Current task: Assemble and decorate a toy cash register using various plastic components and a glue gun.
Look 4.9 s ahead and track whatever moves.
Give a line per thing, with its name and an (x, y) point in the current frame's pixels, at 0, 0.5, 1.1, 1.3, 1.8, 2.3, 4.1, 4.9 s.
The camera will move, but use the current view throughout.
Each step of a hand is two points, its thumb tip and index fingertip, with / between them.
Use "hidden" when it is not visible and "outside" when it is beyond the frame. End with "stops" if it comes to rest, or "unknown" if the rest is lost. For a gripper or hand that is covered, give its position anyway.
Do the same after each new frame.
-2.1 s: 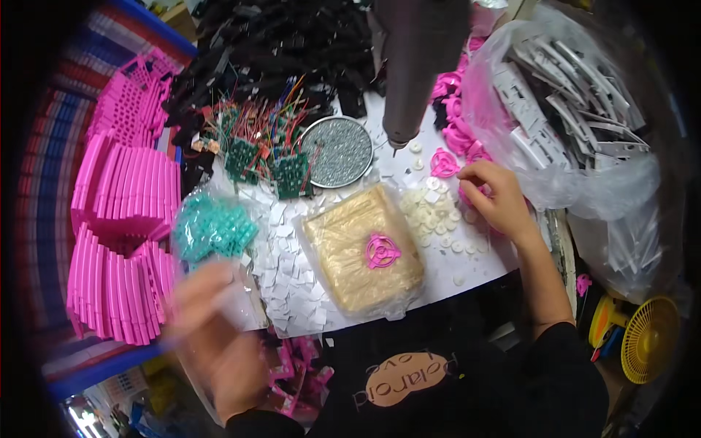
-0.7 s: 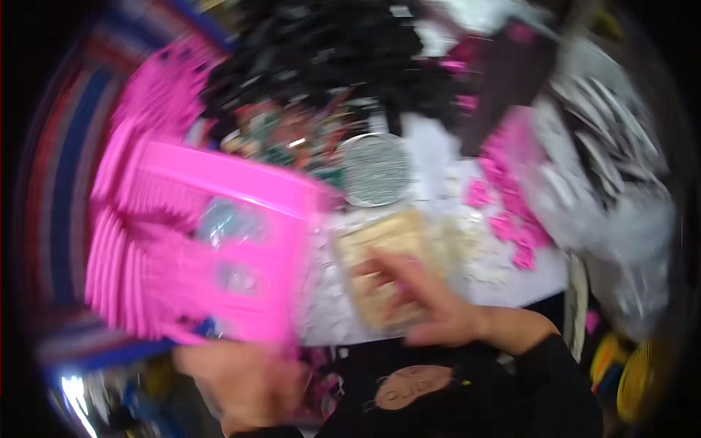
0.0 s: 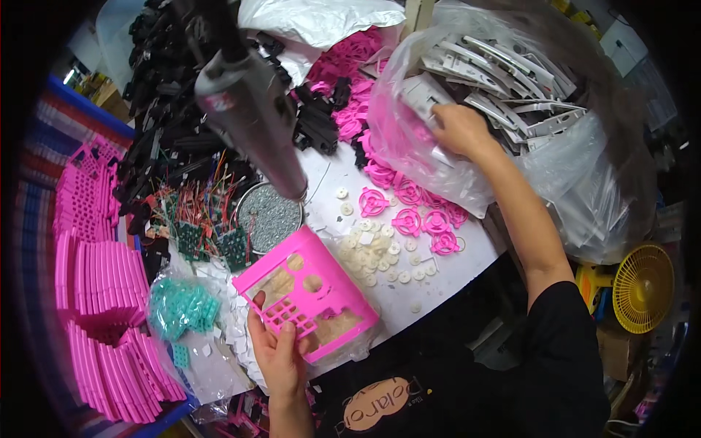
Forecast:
pink plastic toy front housing: (307, 296) (296, 285) (298, 305) (298, 312) (298, 314) (293, 311) (290, 320) (297, 335)
light grey printed faceplate: (427, 104) (315, 307) (296, 329) (295, 333) (293, 340) (293, 334) (288, 341) (294, 355)
left hand: (286, 320)/(259, 293) (281, 327)/(265, 297) (293, 349)/(244, 325) (294, 353)/(247, 331) (290, 356)/(245, 339) (294, 363)/(245, 340) (287, 366)/(238, 350) (300, 381)/(243, 361)
right hand: (437, 126)/(440, 119) (357, 300)/(342, 265) (327, 330)/(316, 265) (326, 336)/(312, 271) (323, 345)/(308, 279) (325, 333)/(304, 274) (321, 334)/(297, 287) (325, 347)/(303, 296)

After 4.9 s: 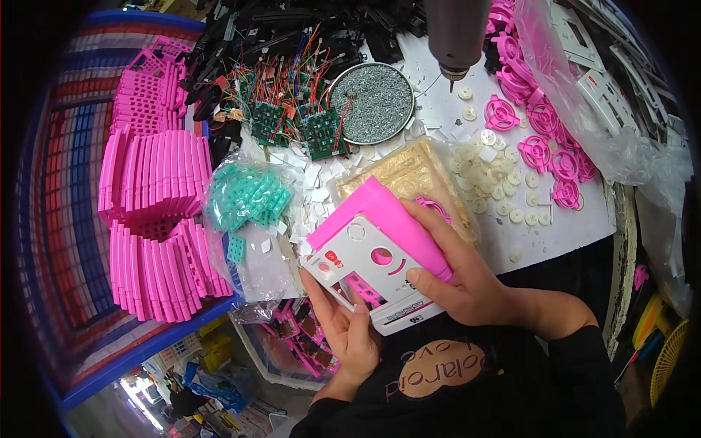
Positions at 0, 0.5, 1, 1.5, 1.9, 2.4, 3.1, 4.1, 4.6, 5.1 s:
pink plastic toy front housing: (380, 250) (374, 251) (363, 227) (351, 244) (371, 239) (404, 199) (391, 159) (404, 215) (404, 207) (393, 216)
light grey printed faceplate: (370, 274) (369, 275) (359, 247) (345, 266) (372, 262) (395, 215) (391, 194) (397, 201) (397, 188) (381, 192)
small white plastic disc: hidden hidden hidden hidden hidden hidden hidden hidden (489, 156) (446, 244)
left hand: (366, 303)/(305, 266) (355, 305)/(305, 262) (315, 264)/(276, 235) (291, 266)/(270, 237) (314, 255)/(319, 222) (310, 211)/(350, 211) (331, 220)/(336, 202) (383, 262)/(396, 225) (421, 266)/(421, 225) (435, 243)/(439, 253)
right hand: (412, 276)/(403, 203) (412, 280)/(399, 211) (426, 287)/(406, 230) (421, 301)/(402, 249) (408, 246)/(405, 209) (438, 195)/(437, 160) (444, 206)/(430, 171) (449, 227)/(425, 170) (496, 139)/(492, 130) (451, 248)/(443, 235)

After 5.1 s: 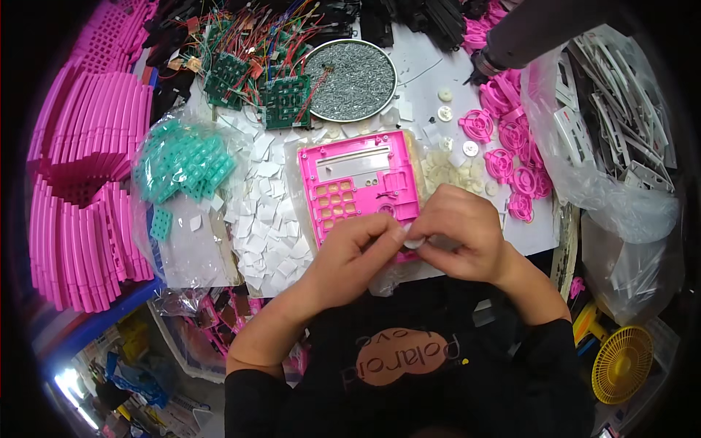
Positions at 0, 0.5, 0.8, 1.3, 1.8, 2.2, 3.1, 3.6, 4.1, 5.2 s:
pink plastic toy front housing: (360, 197) (360, 197) (360, 197) (360, 197) (360, 197) (360, 197) (360, 197) (360, 197) (357, 201) (357, 211)
light grey printed faceplate: (357, 175) (357, 175) (357, 175) (357, 175) (357, 175) (357, 175) (357, 175) (357, 175) (350, 171) (339, 173)
dark grey electric screwdriver: (542, 31) (542, 31) (542, 31) (542, 31) (542, 31) (542, 31) (503, 55) (520, 246) (501, 241) (576, 62)
small white plastic disc: (413, 238) (389, 236) (388, 230) (386, 221) (384, 212) stops
left hand: (398, 236)/(398, 247) (386, 258)/(381, 259) (359, 252)/(355, 252) (335, 157)/(329, 160) (335, 144)/(329, 148) (336, 162)/(332, 165) (380, 131)/(362, 131) (390, 246)/(391, 237) (386, 235)/(379, 219) (190, 185)/(179, 174)
right hand: (415, 243)/(413, 229) (402, 234)/(406, 227) (391, 208)/(398, 203) (389, 204)/(396, 193) (395, 209)/(408, 206) (392, 211)/(403, 203) (489, 43)/(437, 39) (467, 300)/(467, 228) (389, 243)/(409, 220) (587, 119)/(609, 98)

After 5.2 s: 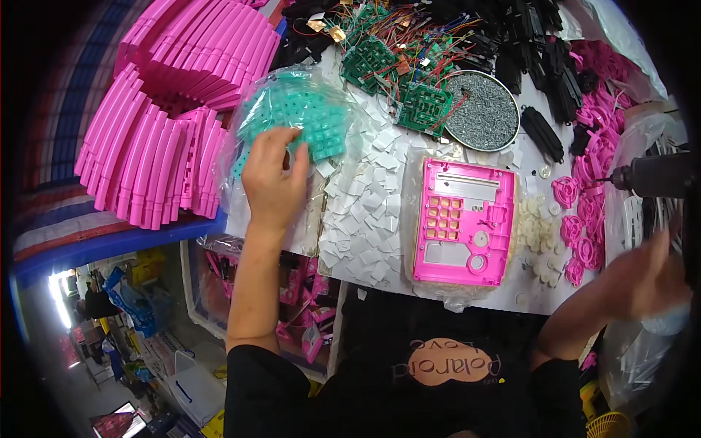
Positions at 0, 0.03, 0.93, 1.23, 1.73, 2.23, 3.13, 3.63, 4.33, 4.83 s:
teal rubber keypad: hidden hidden (413, 198) (474, 192) (448, 230) (449, 218) stops
teal rubber keypad: hidden hidden (382, 224) (357, 213) (343, 188) (343, 181) stops
green and brown circuit board with wires: (424, 108) (424, 108) (424, 108) (424, 108) (424, 108) (424, 108) (402, 132) (377, 175) (366, 197) (407, 206)
left hand: (303, 142)/(297, 128) (306, 151)/(298, 137) (382, 238)/(352, 185) (354, 220)/(320, 170) (367, 216)/(366, 185) (412, 142)/(392, 114) (382, 161)/(402, 166) (382, 199)/(389, 171) (379, 212)/(375, 172) (405, 235)/(410, 190)
right hand: (651, 219)/(669, 208) (635, 236)/(657, 225) (422, 192)/(424, 177) (494, 180)/(488, 167) (458, 226)/(458, 210) (456, 241)/(458, 215) (449, 167)/(443, 151) (455, 180)/(450, 171) (437, 206)/(424, 202) (473, 211)/(463, 222)

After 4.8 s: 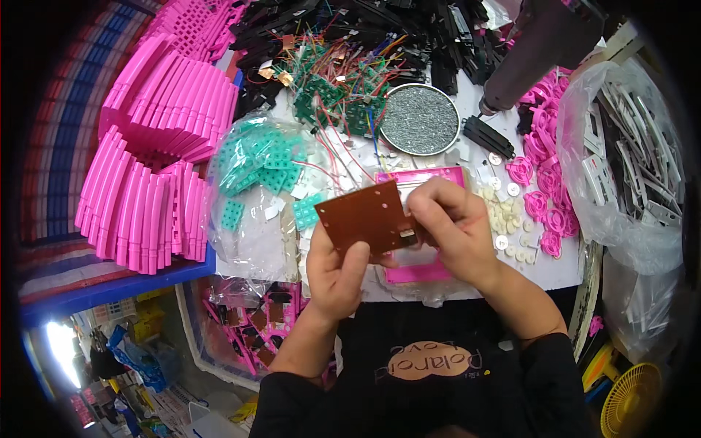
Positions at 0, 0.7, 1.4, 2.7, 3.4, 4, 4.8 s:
green and brown circuit board with wires: (365, 220) (394, 246) (422, 225) (416, 225) (421, 224) (414, 222) (402, 223)
left hand: (361, 243)/(359, 204) (383, 257)/(396, 223) (406, 310)/(390, 244) (406, 319)/(414, 267) (411, 317)/(420, 266) (411, 294)/(407, 245) (417, 160)/(416, 146)
right hand: (419, 209)/(415, 222) (579, 292)/(578, 285) (418, 216)/(409, 202) (404, 211)/(400, 197) (415, 210)/(412, 199) (420, 192)/(420, 160) (410, 266)/(410, 225)

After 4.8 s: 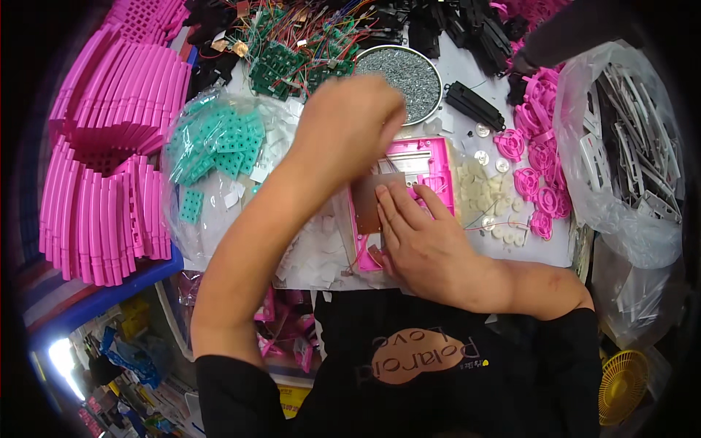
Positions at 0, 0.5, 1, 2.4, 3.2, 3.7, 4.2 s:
dark grey electric screwdriver: (570, 35) (570, 35) (570, 35) (519, 176) stops
green and brown circuit board with wires: (378, 203) (377, 202) (381, 205) (389, 204) (394, 205) stops
left hand: (394, 132)/(392, 116) (397, 67)/(381, 71) (379, 213)/(373, 210) (392, 223)/(389, 182) (393, 206)/(388, 185) (390, 206)/(383, 187) (390, 211)/(385, 173)
right hand: (388, 251)/(387, 206) (389, 250)/(384, 206) (484, 243)/(478, 187) (413, 196)/(426, 168) (407, 196)/(418, 167) (405, 194)/(415, 169) (378, 193)/(404, 170)

